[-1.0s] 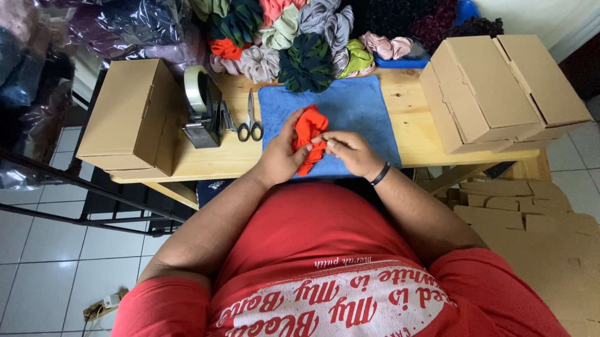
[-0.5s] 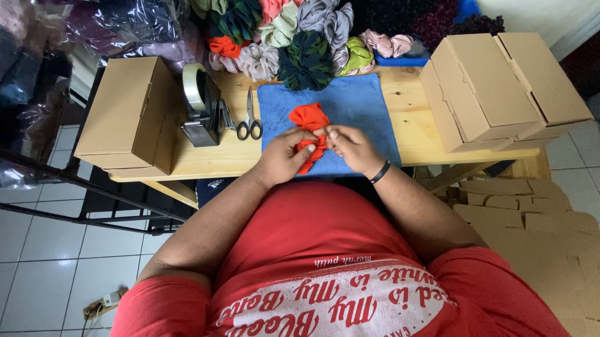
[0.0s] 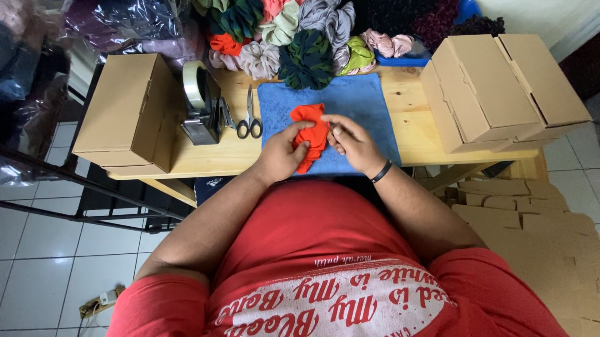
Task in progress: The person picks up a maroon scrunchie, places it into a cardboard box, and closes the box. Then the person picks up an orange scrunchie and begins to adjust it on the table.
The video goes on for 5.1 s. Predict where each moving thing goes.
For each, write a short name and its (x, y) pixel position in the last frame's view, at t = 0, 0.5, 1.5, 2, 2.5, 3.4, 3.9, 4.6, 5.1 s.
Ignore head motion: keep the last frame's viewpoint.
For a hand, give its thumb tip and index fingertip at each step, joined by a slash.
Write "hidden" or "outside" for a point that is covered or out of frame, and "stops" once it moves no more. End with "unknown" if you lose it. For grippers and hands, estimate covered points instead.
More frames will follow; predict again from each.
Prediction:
left hand: (305, 145)/(310, 126) (309, 145)/(304, 138) (310, 140)/(309, 136) (312, 145)/(318, 139) (306, 148)/(305, 116) (312, 143)/(315, 124) (311, 143)/(309, 142) (312, 144)/(310, 135) (314, 145)/(313, 142)
right hand: (335, 131)/(325, 120) (329, 134)/(322, 126) (325, 140)/(319, 139) (337, 132)/(325, 117) (340, 126)/(329, 116) (328, 140)/(322, 141) (334, 131)/(325, 124) (330, 137)/(323, 130) (340, 126)/(328, 122)

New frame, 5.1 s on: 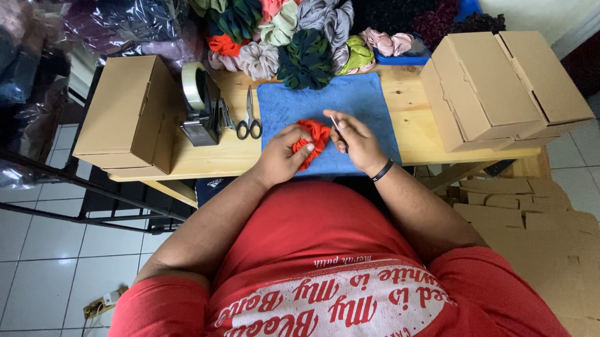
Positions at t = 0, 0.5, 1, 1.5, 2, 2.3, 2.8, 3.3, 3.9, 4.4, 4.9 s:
orange scrunchie: (312, 139) (308, 139) (309, 139) (313, 126) stops
small metal tweezers: (337, 130) (328, 137) (323, 141) (348, 129) (323, 140) (326, 135) (334, 135) (334, 136) (331, 138) (324, 139) (322, 141)
left hand: (313, 144)/(312, 141) (311, 146)/(315, 135) (310, 146)/(304, 141) (309, 145)/(314, 136) (310, 143)/(314, 127) (310, 143)/(310, 135) (310, 143)/(311, 136) (309, 143)/(310, 135) (309, 144)/(309, 130) (307, 144)/(307, 134) (308, 146)/(306, 126)
right hand: (340, 125)/(327, 121) (332, 134)/(325, 140) (324, 138)/(322, 149) (350, 123)/(337, 119) (325, 139)/(319, 138) (329, 132)/(322, 134) (333, 131)/(324, 126) (333, 132)/(324, 128) (332, 130)/(326, 139) (327, 135)/(322, 143) (326, 140)/(316, 141)

